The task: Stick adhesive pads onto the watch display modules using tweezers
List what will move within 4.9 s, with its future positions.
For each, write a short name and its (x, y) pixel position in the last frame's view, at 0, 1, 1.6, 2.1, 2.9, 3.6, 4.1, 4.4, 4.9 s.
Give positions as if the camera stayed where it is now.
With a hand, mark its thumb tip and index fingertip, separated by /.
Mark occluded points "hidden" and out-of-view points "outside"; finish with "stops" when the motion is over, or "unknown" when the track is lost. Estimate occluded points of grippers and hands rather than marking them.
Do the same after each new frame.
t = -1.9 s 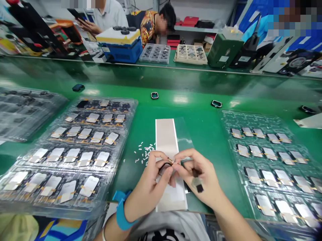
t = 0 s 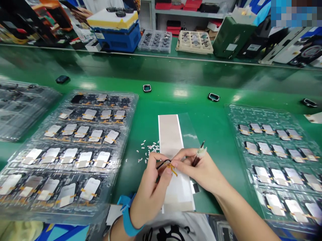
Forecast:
black tweezers with taped handle: (198, 156) (197, 159) (222, 167) (214, 201) (215, 201) (228, 206) (227, 209) (227, 209) (227, 206)
watch display module with orange flex cable: (165, 166) (165, 168) (163, 185) hidden hidden (171, 185) (175, 182) stops
left hand: (168, 166)/(167, 166) (171, 165)/(167, 165) (165, 183)/(168, 182) (162, 230)/(174, 230) outside/(179, 238) (165, 176)/(168, 174) (172, 175)/(173, 173) stops
right hand: (169, 164)/(172, 168) (172, 161)/(171, 166) (203, 167)/(193, 178) (191, 197)/(192, 196) (192, 199)/(194, 198) (209, 192)/(215, 199) (207, 190)/(215, 199) (207, 191)/(216, 200) (207, 189)/(215, 197)

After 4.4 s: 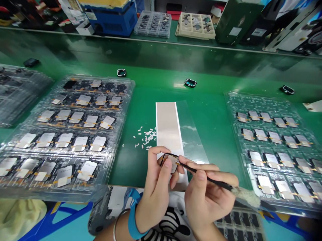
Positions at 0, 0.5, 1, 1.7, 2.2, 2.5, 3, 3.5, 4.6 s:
black tweezers with taped handle: (219, 183) (219, 181) (246, 173) (229, 165) (228, 164) (239, 164) (236, 191) (227, 186) (226, 188)
watch display module with orange flex cable: (170, 163) (170, 162) (167, 163) (184, 174) (184, 175) (183, 173) (175, 164) (175, 161) (176, 160)
left hand: (168, 156)/(169, 154) (167, 156)/(169, 156) (175, 158)/(170, 159) (189, 176)/(192, 178) (189, 176)/(191, 177) (189, 174)/(189, 176) (179, 165)/(188, 143) (176, 165)/(183, 139) (175, 164)/(182, 138)
right hand: (201, 169)/(209, 176) (201, 167)/(208, 173) (218, 164)/(227, 165) (207, 165)/(209, 164) (207, 164)/(210, 164) (220, 161)/(226, 164) (206, 172)/(219, 181) (201, 170)/(212, 176) (196, 172)/(209, 176)

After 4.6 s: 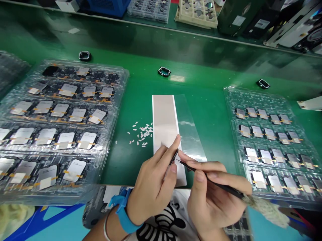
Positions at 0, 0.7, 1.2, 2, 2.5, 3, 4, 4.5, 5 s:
black tweezers with taped handle: (229, 190) (230, 153) (217, 155) (228, 160) (182, 200) (169, 189) (168, 128) (169, 134) (179, 125)
watch display module with orange flex cable: (174, 157) (48, 100) (93, 74) (97, 75) stops
watch display module with orange flex cable: (50, 71) (50, 71) (50, 71) (74, 90) (148, 164) (145, 158) (136, 150) (139, 150) (142, 155)
left hand: (174, 162)/(181, 135) (74, 108)/(90, 94) (93, 70)/(88, 65) (76, 85)/(74, 85) (152, 160)/(157, 161) (152, 156)/(156, 158) (140, 146)/(139, 145) (140, 146)/(141, 146) (142, 155)/(144, 154)
right hand: (195, 171)/(212, 178) (205, 147)/(221, 150) (199, 147)/(208, 152) (202, 151)/(195, 150) (167, 160)/(161, 157) (165, 158)/(157, 151) (141, 146)/(145, 150) (144, 142)/(146, 148) (167, 132)/(159, 144)

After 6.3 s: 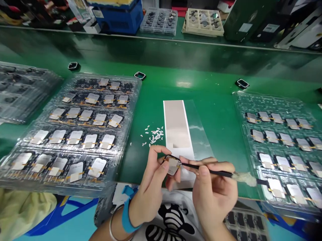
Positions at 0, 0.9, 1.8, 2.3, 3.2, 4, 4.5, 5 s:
black tweezers with taped handle: (222, 174) (226, 173) (227, 171) (254, 173) (242, 171) (270, 176) (247, 181) (240, 176)
watch display module with orange flex cable: (172, 165) (175, 164) (175, 163) (192, 178) (197, 173) (190, 166) (183, 157) (184, 154)
left hand: (166, 157)/(169, 157) (170, 157)/(175, 159) (176, 157)/(174, 161) (193, 179)/(197, 178) (195, 181)/(199, 187) (195, 169)/(200, 168) (185, 159)/(194, 137) (186, 159)/(192, 136)
right hand: (204, 165)/(209, 170) (205, 165)/(211, 169) (206, 164)/(213, 166) (224, 168)/(231, 168) (216, 170)/(220, 168) (240, 167)/(249, 170) (214, 166)/(228, 172) (211, 162)/(222, 168)

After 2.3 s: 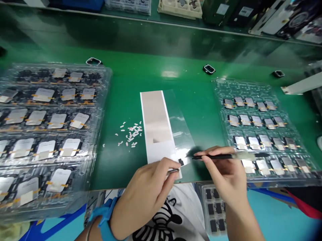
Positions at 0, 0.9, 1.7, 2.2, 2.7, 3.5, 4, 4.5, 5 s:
black tweezers with taped handle: (229, 157) (219, 156) (241, 159) (218, 171) (212, 166) (211, 168) (208, 166) stops
watch display module with orange flex cable: (172, 171) (178, 165) (171, 160) (161, 153) (161, 149) (161, 147) stops
left hand: (174, 172)/(178, 170) (176, 173)/(180, 179) (176, 161)/(180, 160) (164, 154)/(171, 129) (163, 154)/(169, 128) (161, 152)/(167, 127) (161, 151)/(166, 126) stops
right hand: (203, 156)/(209, 155) (197, 159)/(200, 157) (216, 154)/(224, 155) (189, 159)/(200, 164) (186, 154)/(195, 160) (182, 156)/(193, 159) (181, 156)/(194, 157) (183, 153)/(193, 156) (181, 153)/(192, 157)

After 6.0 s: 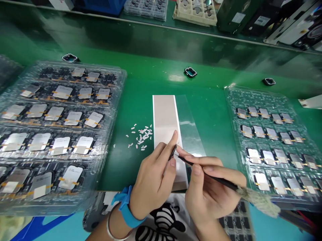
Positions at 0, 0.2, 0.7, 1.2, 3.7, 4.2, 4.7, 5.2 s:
black tweezers with taped handle: (227, 183) (228, 183) (229, 186) (263, 179) (236, 152) (242, 155) outside outside
watch display module with orange flex cable: (93, 77) (93, 77) (93, 77) (93, 77) hidden (106, 62) (313, 70) (317, 109)
watch display module with orange flex cable: (173, 153) (172, 153) (173, 155) (171, 152) hidden (132, 71) outside outside
clear plastic tray of display modules: (49, 127) (49, 127) (49, 127) (49, 127) hidden (78, 136) (252, 151) (290, 161)
left hand: (173, 157)/(179, 131) (174, 158)/(179, 132) (173, 157)/(181, 132) (169, 152)/(175, 142) unknown
right hand: (192, 165)/(208, 170) (195, 165)/(208, 171) (191, 168)/(207, 173) (217, 154)/(230, 153) (219, 146)/(205, 141) (223, 156)/(207, 147) outside/(297, 174) outside

